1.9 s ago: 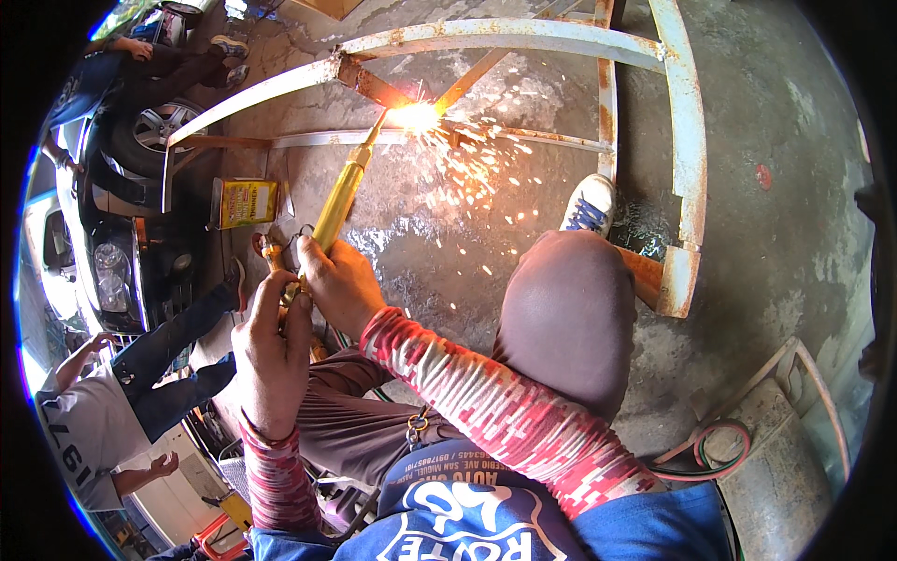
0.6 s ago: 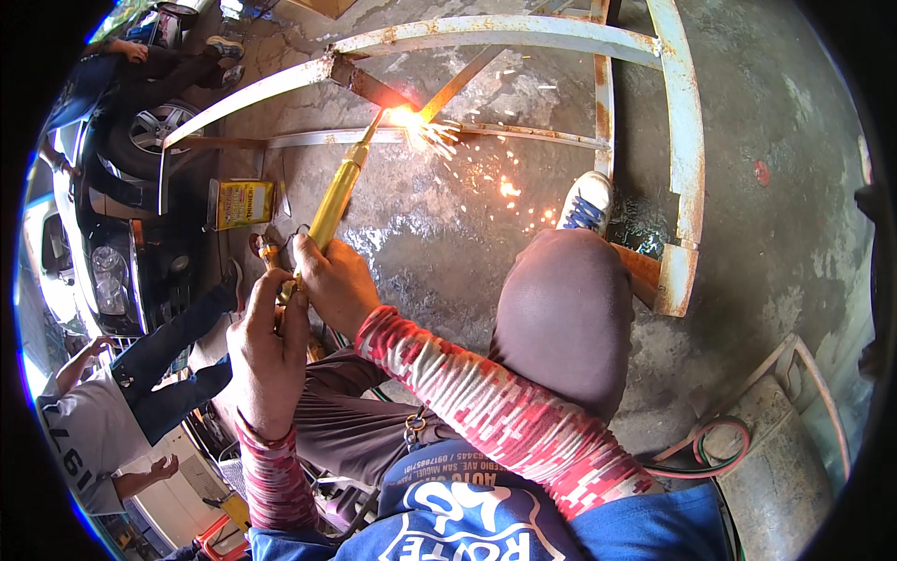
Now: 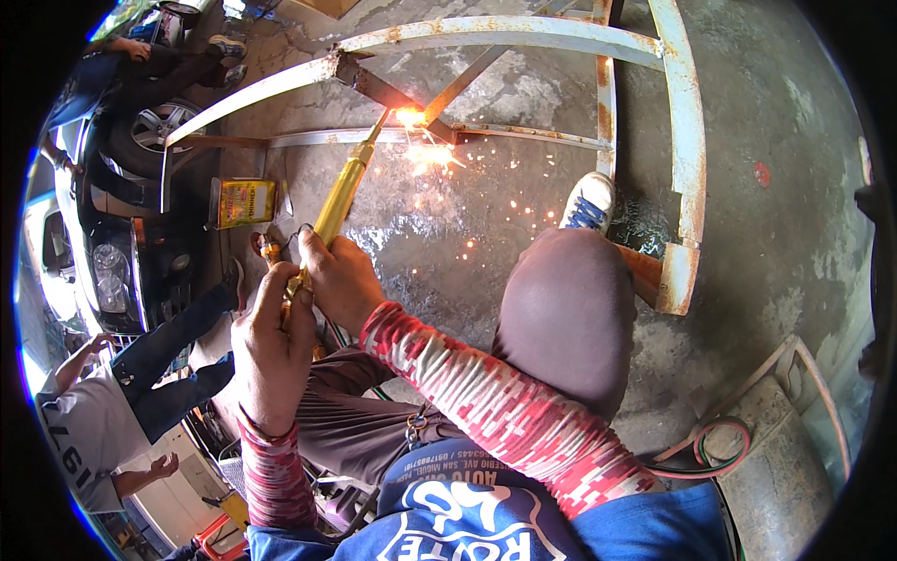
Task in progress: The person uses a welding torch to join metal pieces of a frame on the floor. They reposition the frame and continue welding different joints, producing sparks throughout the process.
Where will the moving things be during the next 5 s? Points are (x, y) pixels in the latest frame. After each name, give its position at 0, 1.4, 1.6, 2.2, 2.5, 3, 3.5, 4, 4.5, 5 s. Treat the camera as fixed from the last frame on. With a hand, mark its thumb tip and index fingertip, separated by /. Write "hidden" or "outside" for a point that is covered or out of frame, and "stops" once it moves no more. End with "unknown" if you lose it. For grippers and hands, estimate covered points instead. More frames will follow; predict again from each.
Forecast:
right hand: (306, 232)/(311, 258) (313, 223)/(302, 247) (315, 221)/(300, 245) (315, 214)/(295, 240) (317, 213)/(296, 241) (317, 215)/(297, 240) (318, 217)/(298, 242) (309, 223)/(292, 247) stops

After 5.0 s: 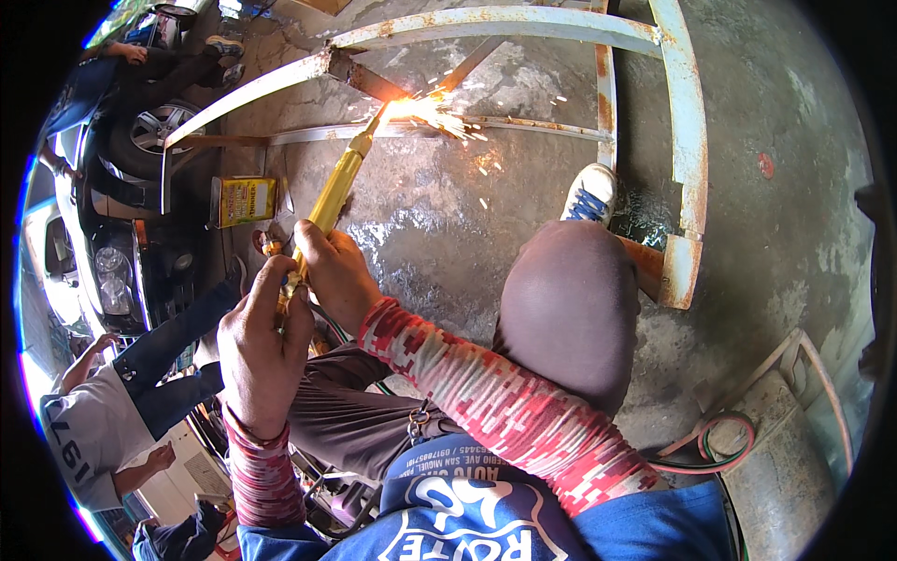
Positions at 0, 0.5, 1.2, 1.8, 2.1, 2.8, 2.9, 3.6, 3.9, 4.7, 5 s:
brass gas welding torch: (332, 196) (332, 198) (335, 196) (345, 191) (353, 188) (346, 200) (339, 203) stops
left hand: (296, 297)/(290, 262) (297, 296)/(287, 266) (299, 295)/(288, 264) (302, 287)/(298, 255) (314, 280)/(310, 250) (319, 286)/(315, 258) (316, 287)/(310, 260) (317, 290)/(313, 263) (317, 287)/(312, 261) stops
right hand: (305, 222)/(292, 249) (305, 222)/(293, 250) (310, 220)/(295, 245) (313, 219)/(311, 244) (325, 210)/(322, 236) (329, 221)/(338, 251) stops

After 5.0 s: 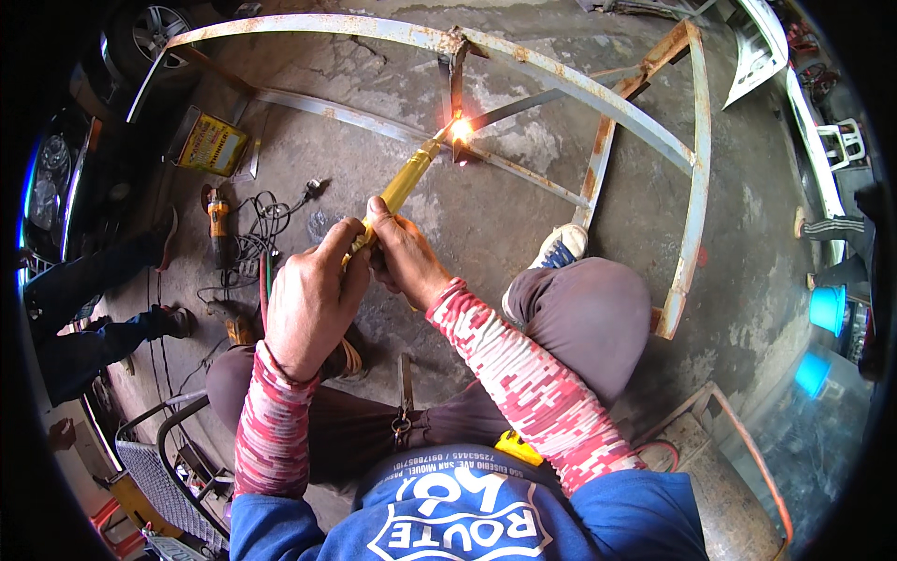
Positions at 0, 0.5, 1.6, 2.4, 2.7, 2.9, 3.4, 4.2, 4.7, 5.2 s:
left hand: (356, 257)/(358, 230) (355, 254)/(358, 228) (358, 249)/(360, 224) (361, 252)/(361, 228) (366, 253)/(363, 228) (367, 253)/(365, 228) (369, 253)/(366, 226) (374, 248)/(365, 230) stops

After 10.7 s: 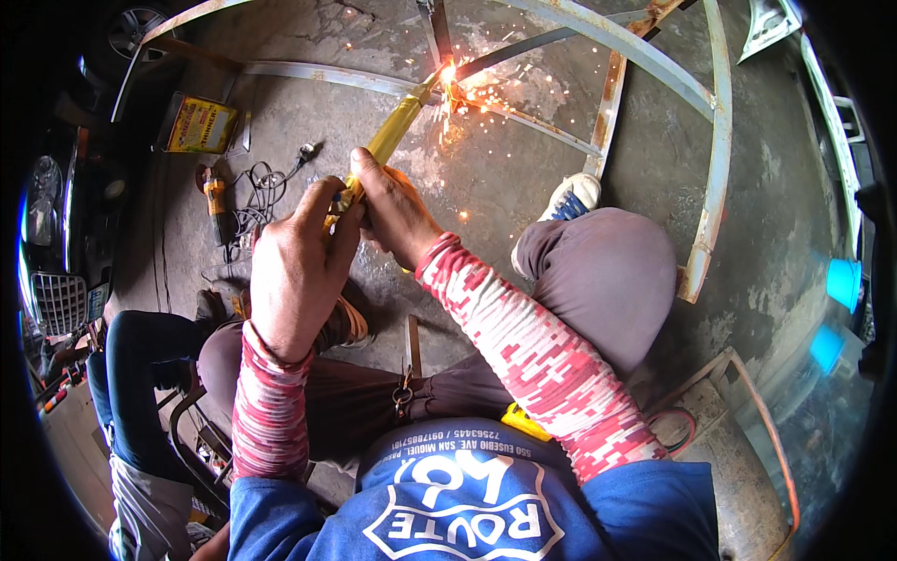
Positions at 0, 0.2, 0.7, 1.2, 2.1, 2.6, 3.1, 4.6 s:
brass gas welding torch: (387, 137) (389, 131) (384, 137) (393, 194) (434, 202) (428, 201) stops
left hand: (351, 212)/(343, 192) (355, 204)/(352, 180) (351, 208)/(350, 180) (364, 268)/(387, 256) (421, 252)/(448, 244) (415, 248)/(446, 240) stops
right hand: (361, 145)/(344, 193) (369, 135)/(357, 187) (369, 137)/(360, 189) (375, 190)/(386, 212) (423, 183)/(436, 195) (415, 179)/(427, 195) (405, 177)/(418, 190) (416, 172)/(426, 189)

